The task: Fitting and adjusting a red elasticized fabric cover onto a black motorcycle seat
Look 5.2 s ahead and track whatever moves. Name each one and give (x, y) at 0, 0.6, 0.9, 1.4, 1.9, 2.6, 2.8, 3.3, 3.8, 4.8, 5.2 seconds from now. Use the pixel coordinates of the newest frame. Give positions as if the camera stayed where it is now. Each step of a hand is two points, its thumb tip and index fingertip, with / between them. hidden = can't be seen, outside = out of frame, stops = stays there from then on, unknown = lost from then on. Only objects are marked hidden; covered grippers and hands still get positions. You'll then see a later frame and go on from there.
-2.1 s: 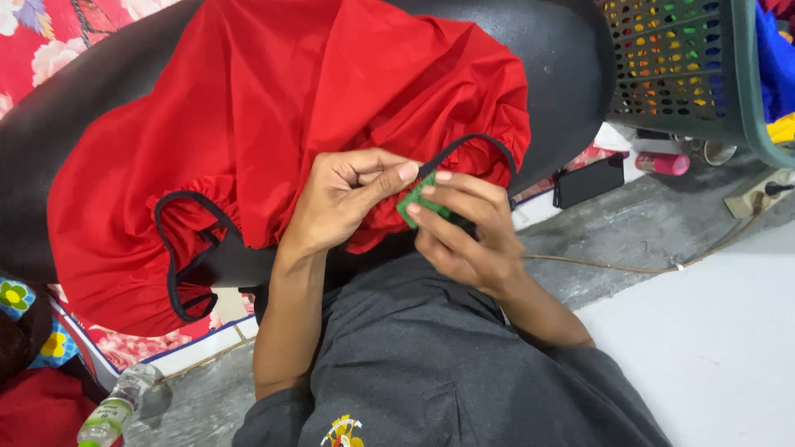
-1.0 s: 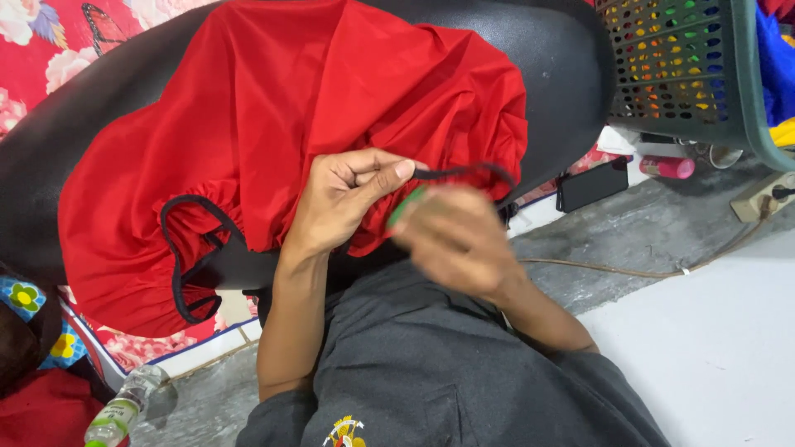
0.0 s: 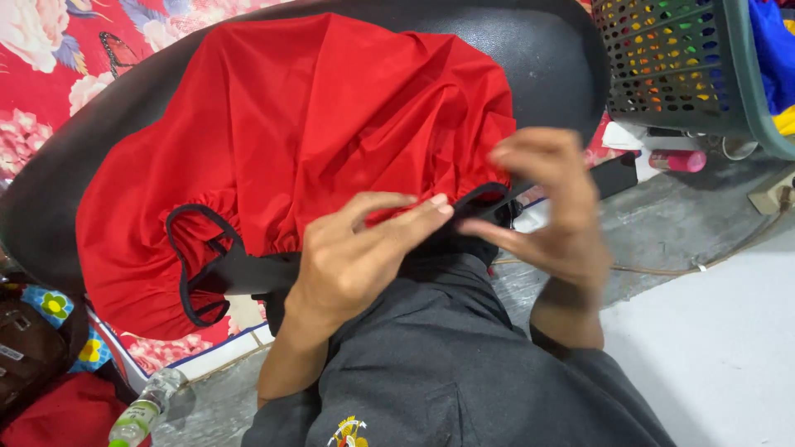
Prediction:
red fabric seat cover with black elastic trim: (301, 151) (331, 141) (376, 181) (359, 175) (355, 176) (339, 180) (338, 179) (339, 175) (341, 175) (347, 164) (356, 160)
left hand: (415, 227)/(438, 203) (275, 211)/(247, 230) (340, 310)/(318, 287) (281, 200)/(290, 211) (312, 190)/(316, 166) (317, 202)/(324, 212) (303, 216)/(307, 228) (286, 206)/(288, 226) (286, 190)/(293, 208) (381, 200)/(376, 196) (332, 203)/(338, 209)
right hand: (477, 219)/(499, 159) (524, 136)/(526, 147) (573, 193)/(592, 176) (493, 153)/(495, 169) (480, 173)/(468, 173) (461, 167)/(467, 175) (479, 163)/(472, 197) (489, 153)/(477, 187) (467, 153)/(460, 171) (442, 191)/(435, 174) (481, 150)/(484, 153)

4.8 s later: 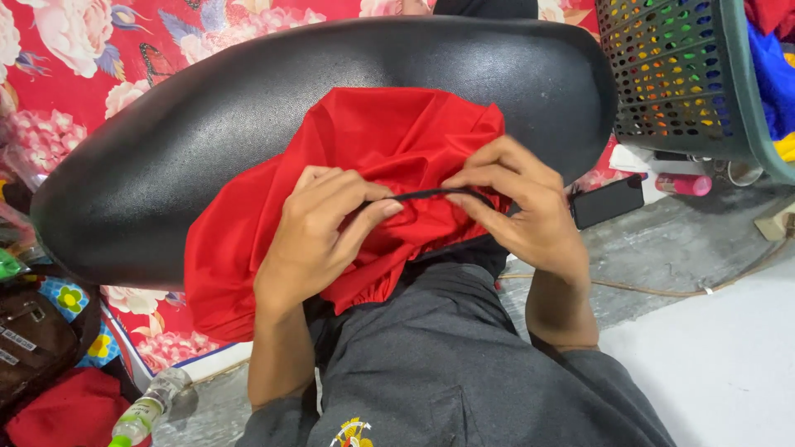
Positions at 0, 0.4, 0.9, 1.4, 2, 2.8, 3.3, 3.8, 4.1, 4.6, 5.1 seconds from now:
red fabric seat cover with black elastic trim: (366, 174) (376, 170) (386, 192) (386, 192) (389, 193) (392, 188) (392, 186) (389, 183) (381, 178) (377, 178) (388, 137)
left hand: (398, 208)/(392, 205) (353, 209)/(357, 214) (292, 201)/(301, 224) (294, 198)/(298, 224) (334, 241)/(338, 225) (297, 209)/(301, 225) (284, 206)/(290, 229) (351, 225)/(342, 192) (384, 201)/(403, 203) (291, 190)/(315, 193) (253, 214)/(247, 204)
right hand: (453, 204)/(449, 186) (493, 166)/(496, 169) (476, 191)/(475, 193) (482, 177)/(479, 185) (478, 224)/(477, 209) (509, 165)/(488, 193) (507, 159)/(488, 192) (447, 175)/(453, 182) (420, 210)/(430, 205) (434, 194)/(436, 194) (526, 145)/(510, 160)

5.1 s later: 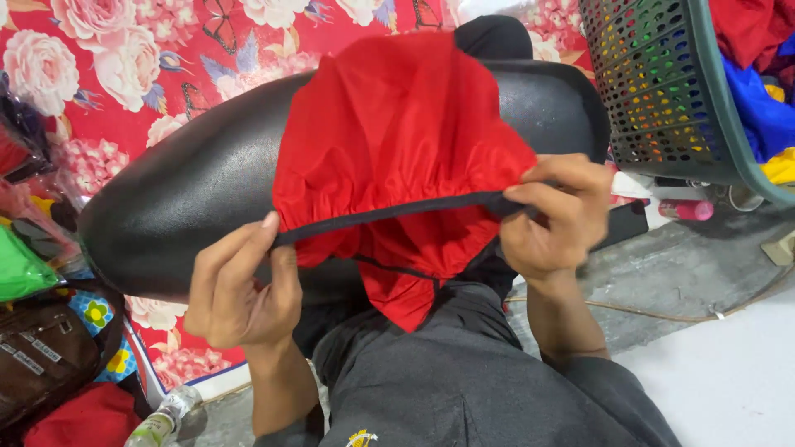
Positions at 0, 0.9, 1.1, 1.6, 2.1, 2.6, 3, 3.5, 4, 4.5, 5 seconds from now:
red fabric seat cover with black elastic trim: (397, 161) (398, 169) (397, 166) (397, 168) (398, 168) (399, 172) stops
left hand: (275, 228)/(272, 219) (295, 217)/(292, 216) (301, 217)/(300, 216) (299, 210)/(298, 208) (305, 215)/(303, 217) (301, 231)/(304, 236) (282, 244)/(291, 250) (259, 256)/(270, 258) (335, 233)/(341, 227) (303, 195)/(315, 223) (306, 194)/(319, 220)
right hand: (522, 169)/(508, 182) (452, 210)/(465, 199) (484, 204)/(480, 213) (456, 211)/(462, 195) (471, 192)/(470, 189) (487, 193)/(490, 201) (507, 190)/(510, 198) (520, 188)/(521, 193) (472, 201)/(462, 199) (475, 163)/(474, 190) (472, 158)/(470, 183)

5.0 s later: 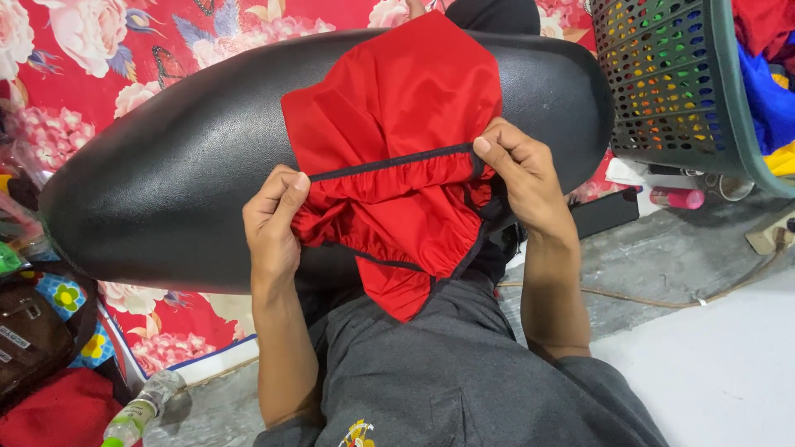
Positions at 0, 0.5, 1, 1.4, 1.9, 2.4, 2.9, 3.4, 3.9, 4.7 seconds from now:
red fabric seat cover with black elastic trim: (397, 156) (402, 150) (404, 156) (399, 150) (397, 154) (373, 156) stops
left hand: (300, 175)/(315, 203) (342, 209)/(342, 201) (320, 223)/(296, 184) (454, 222)/(445, 193) (431, 200)/(440, 202) (361, 188)/(378, 186) (318, 204)/(327, 201) (341, 198)/(354, 202) (346, 202)/(353, 212) (327, 219)/(318, 221)
right hand: (479, 139)/(475, 166) (475, 177)/(472, 173) (485, 191)/(482, 212) (457, 214)/(455, 210) (456, 197)/(447, 212) (485, 164)/(484, 182) (538, 149)/(532, 168) (485, 167)/(487, 178) (506, 163)/(494, 179) (506, 168)/(496, 181)

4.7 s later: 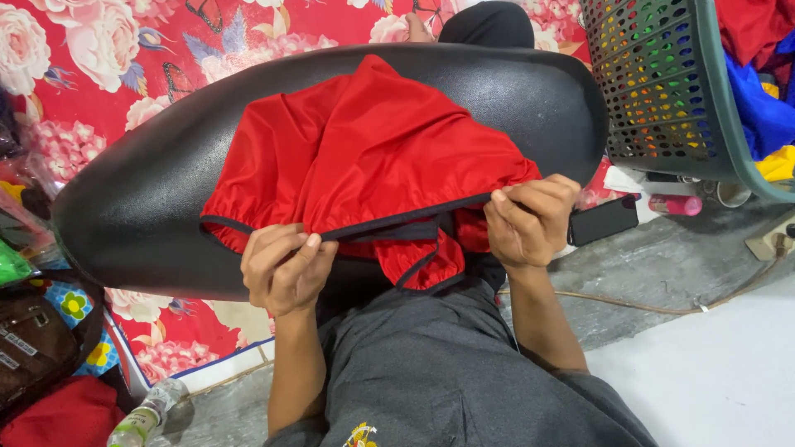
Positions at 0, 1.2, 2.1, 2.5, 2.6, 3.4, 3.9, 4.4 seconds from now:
red fabric seat cover with black elastic trim: (366, 168) (360, 167) (362, 171) (357, 169) (356, 169) (347, 171) stops
left hand: (327, 231)/(318, 233) (336, 209)/(340, 204) (316, 184)/(325, 211) (348, 205)/(345, 206) (356, 213)/(351, 208) (366, 243)/(328, 256) (422, 217)/(423, 228) (353, 209)/(360, 222)
right hand: (501, 180)/(491, 193) (472, 180)/(467, 172) (485, 148)/(482, 181) (471, 170)/(461, 181) (470, 177)/(460, 175) (499, 179)/(479, 220) (475, 186)/(472, 222) (476, 185)/(480, 205)

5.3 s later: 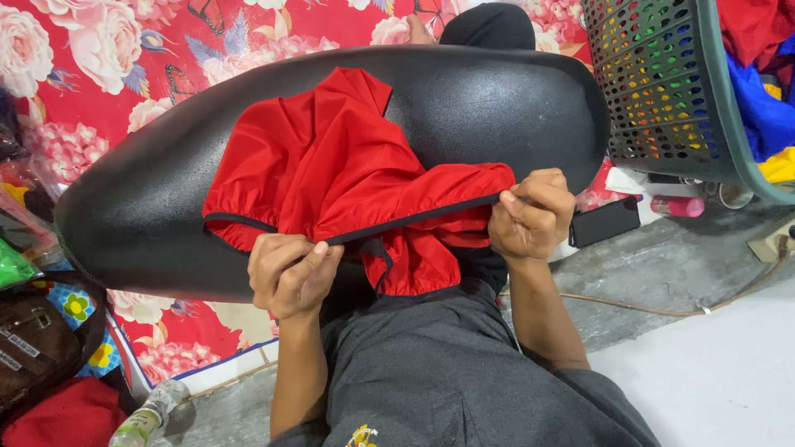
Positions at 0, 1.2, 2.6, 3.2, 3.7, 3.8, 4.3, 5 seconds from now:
left hand: (315, 224)/(325, 243) (333, 202)/(344, 222) (347, 234)/(343, 253) (418, 206)/(417, 216) (326, 202)/(335, 216) (318, 206)/(329, 220) (299, 223)/(309, 235) (343, 217)/(344, 219)
right hand: (511, 181)/(503, 195) (487, 165)/(481, 191) (473, 185)/(468, 220) (471, 196)/(472, 214) (490, 201)/(488, 205) (491, 196)/(486, 204) (497, 174)/(504, 178) (462, 193)/(458, 187)

